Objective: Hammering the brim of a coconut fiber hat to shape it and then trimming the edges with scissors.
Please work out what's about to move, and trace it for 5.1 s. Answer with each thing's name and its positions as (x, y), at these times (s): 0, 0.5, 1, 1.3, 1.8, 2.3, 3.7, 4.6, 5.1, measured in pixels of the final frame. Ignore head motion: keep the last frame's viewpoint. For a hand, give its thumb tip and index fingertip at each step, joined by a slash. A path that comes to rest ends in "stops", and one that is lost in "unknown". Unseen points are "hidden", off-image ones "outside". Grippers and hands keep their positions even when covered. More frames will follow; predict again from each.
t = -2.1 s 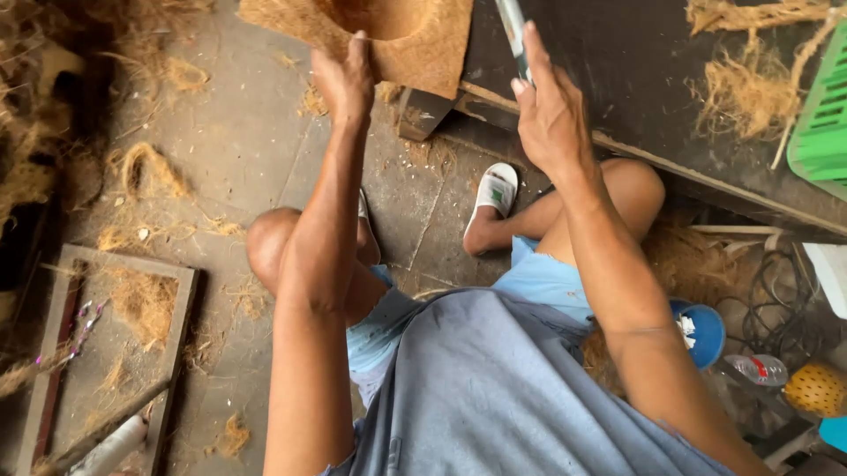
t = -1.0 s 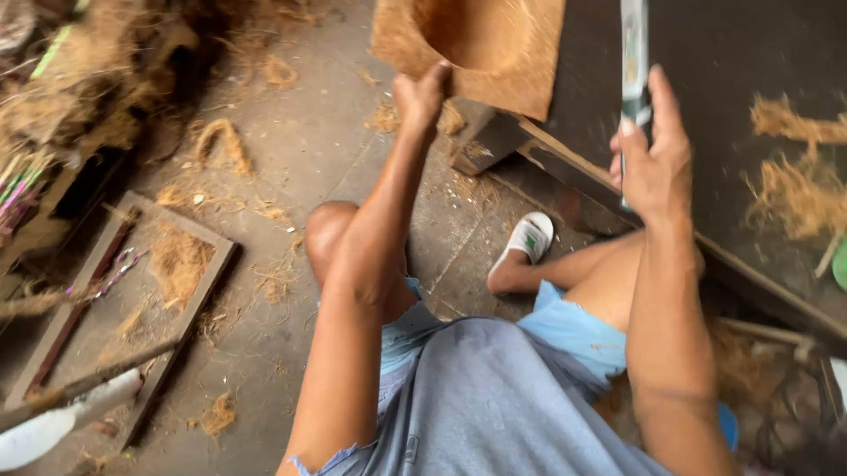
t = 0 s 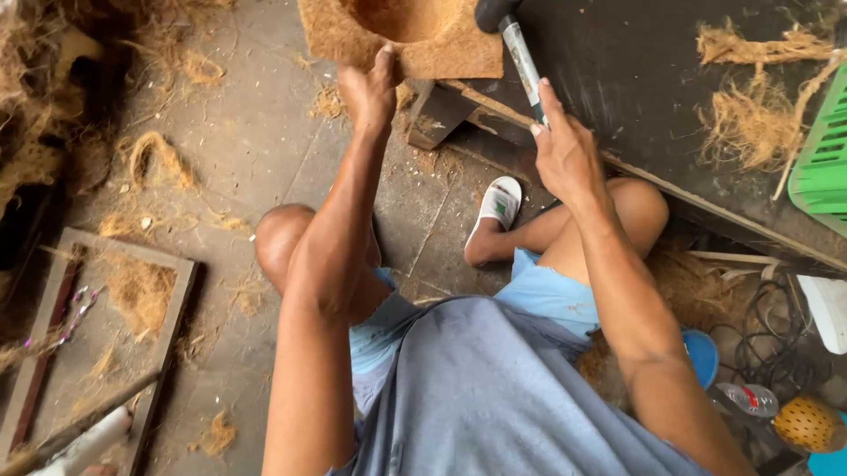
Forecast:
coconut fiber hat with square brim: (404, 13) (393, 21) (395, 3) (396, 10) (404, 27) (399, 22) (394, 23) (390, 28) (391, 33)
black rubber mallet with gray and teal handle: (523, 63) (523, 98) (529, 106) (559, 58) (562, 66) (551, 85) (519, 59) (549, 64) (581, 50)
left hand: (387, 50)/(391, 75) (369, 41)/(357, 63) (324, 30)/(326, 33) (330, 36)/(325, 24) (339, 42)/(327, 38) (354, 58)/(335, 36) (381, 73)/(358, 72) (357, 53)/(363, 60) (383, 56)/(364, 64)
right hand: (541, 131)/(545, 82) (541, 167)/(546, 120) (549, 175)/(554, 126) (567, 142)/(585, 88) (560, 136)/(581, 86) (569, 148)/(579, 100) (538, 126)/(541, 77) (561, 130)/(570, 84) (573, 94)/(601, 45)

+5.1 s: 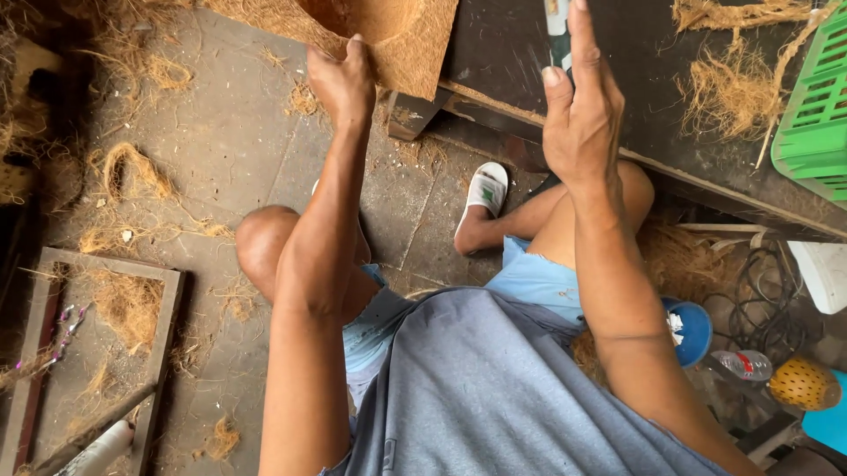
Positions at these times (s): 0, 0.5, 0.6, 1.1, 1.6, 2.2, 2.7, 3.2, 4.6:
coconut fiber hat with square brim: (363, 13) (367, 19) (368, 11) (364, 19) (370, 29) (374, 22) (367, 19) (363, 16) outside
black rubber mallet with gray and teal handle: (557, 19) (522, 30) (496, 37) (515, 34) (501, 46) (573, 33) (503, 55) (502, 64) (534, 55)
left hand: (355, 38)/(337, 48) (361, 43)/(347, 56) (362, 43)/(347, 57) (362, 39)/(341, 54) (299, 23)/(270, 49) (330, 50)/(331, 63) (333, 58)/(335, 83) (283, 23)/(284, 24) (320, 11)/outside
right hand: (551, 67)/(577, 11) (524, 100)/(533, 50) (520, 118)/(520, 67) (537, 100)/(541, 47) (525, 110)/(525, 58) (561, 86)/(587, 30) (527, 113)/(529, 66) (527, 127)/(526, 77) (560, 117)/(571, 67)

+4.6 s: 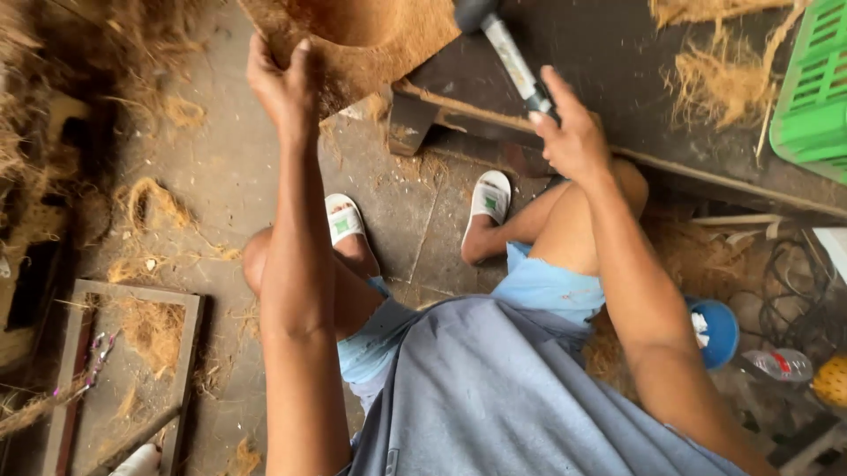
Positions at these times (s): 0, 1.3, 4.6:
coconut fiber hat with square brim: (352, 17) (509, 68) (662, 78)
black rubber mallet with gray and teal handle: (511, 59) (650, 75) hidden
left hand: (303, 40)/(285, 18) (438, 135)/(429, 144) (653, 150)/(640, 16)
right hand: (543, 116)/(548, 67) (605, 136)/(622, 107) unknown

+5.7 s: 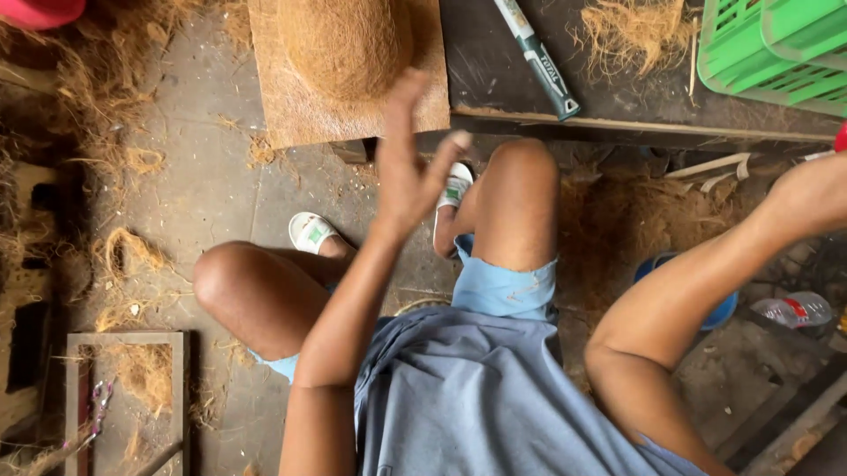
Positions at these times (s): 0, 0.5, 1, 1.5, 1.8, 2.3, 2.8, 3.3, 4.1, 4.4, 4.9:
coconut fiber hat with square brim: (349, 40) (349, 40) (349, 40) (349, 40) (363, 105) (358, 100) (364, 105) (358, 108) stops
red-handled scissors: (840, 139) (536, 193) (458, 232) (470, 208) (479, 196) (455, 176) stops
left hand: (468, 130)/(426, 72) (528, 167)/(548, 147) (462, 207)/(470, 210) (440, 167)/(442, 163) (431, 135)/(422, 148) (434, 130)/(441, 133) (440, 135)/(445, 135) (437, 136)/(444, 146) (431, 139)/(440, 155) stops
right hand: outside/(834, 173) (598, 230)/(605, 211) (482, 277)/(471, 251) (466, 252)/(468, 240) (473, 241)/(473, 228) (452, 216)/(450, 206) (447, 212)/(452, 206) stops

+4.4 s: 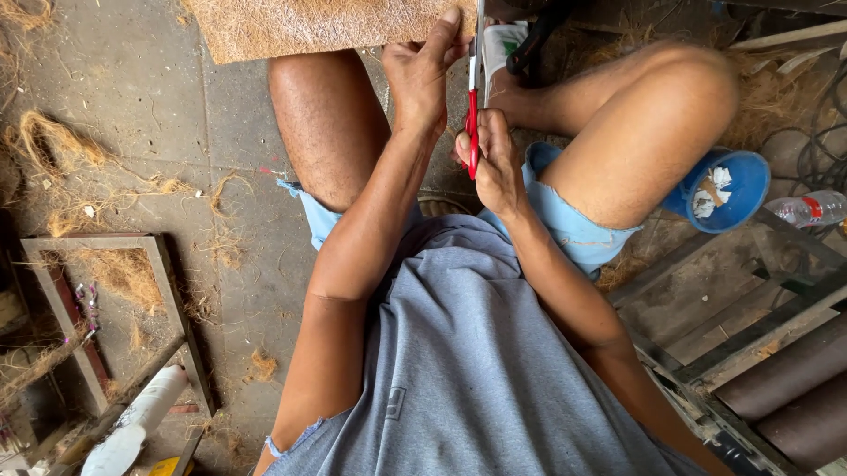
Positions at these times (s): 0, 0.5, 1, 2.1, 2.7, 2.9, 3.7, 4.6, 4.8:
coconut fiber hat with square brim: (332, 16) (338, 15) (347, 22) (351, 21) outside outside outside outside outside
left hand: (451, 18)/(463, 44) (452, 19)/(464, 50) (453, 24)/(466, 45) (459, 30)/(471, 52) (458, 42)/(460, 70) (458, 44)/(460, 73) (460, 47)/(461, 69) (480, 54)/(475, 87) (479, 55)/(476, 82)

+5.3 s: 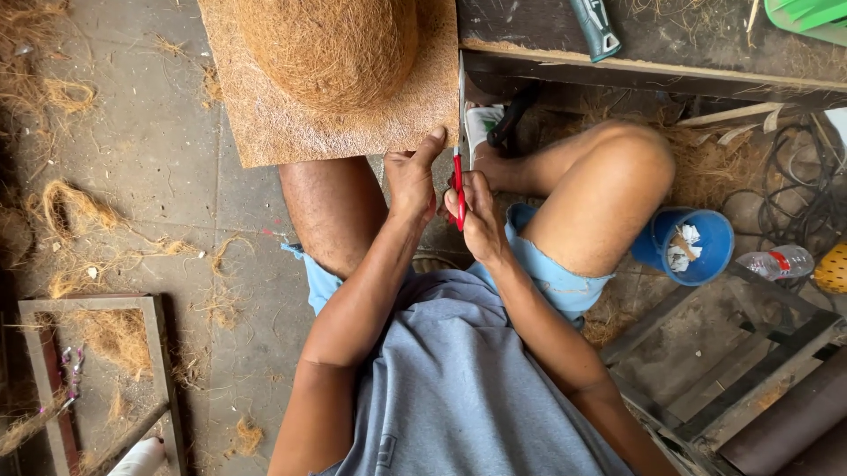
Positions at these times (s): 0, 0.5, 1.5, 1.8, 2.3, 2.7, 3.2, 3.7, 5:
left hand: (448, 127)/(448, 150) (445, 129)/(448, 149) (444, 135)/(443, 151) (446, 141)/(445, 157) stops

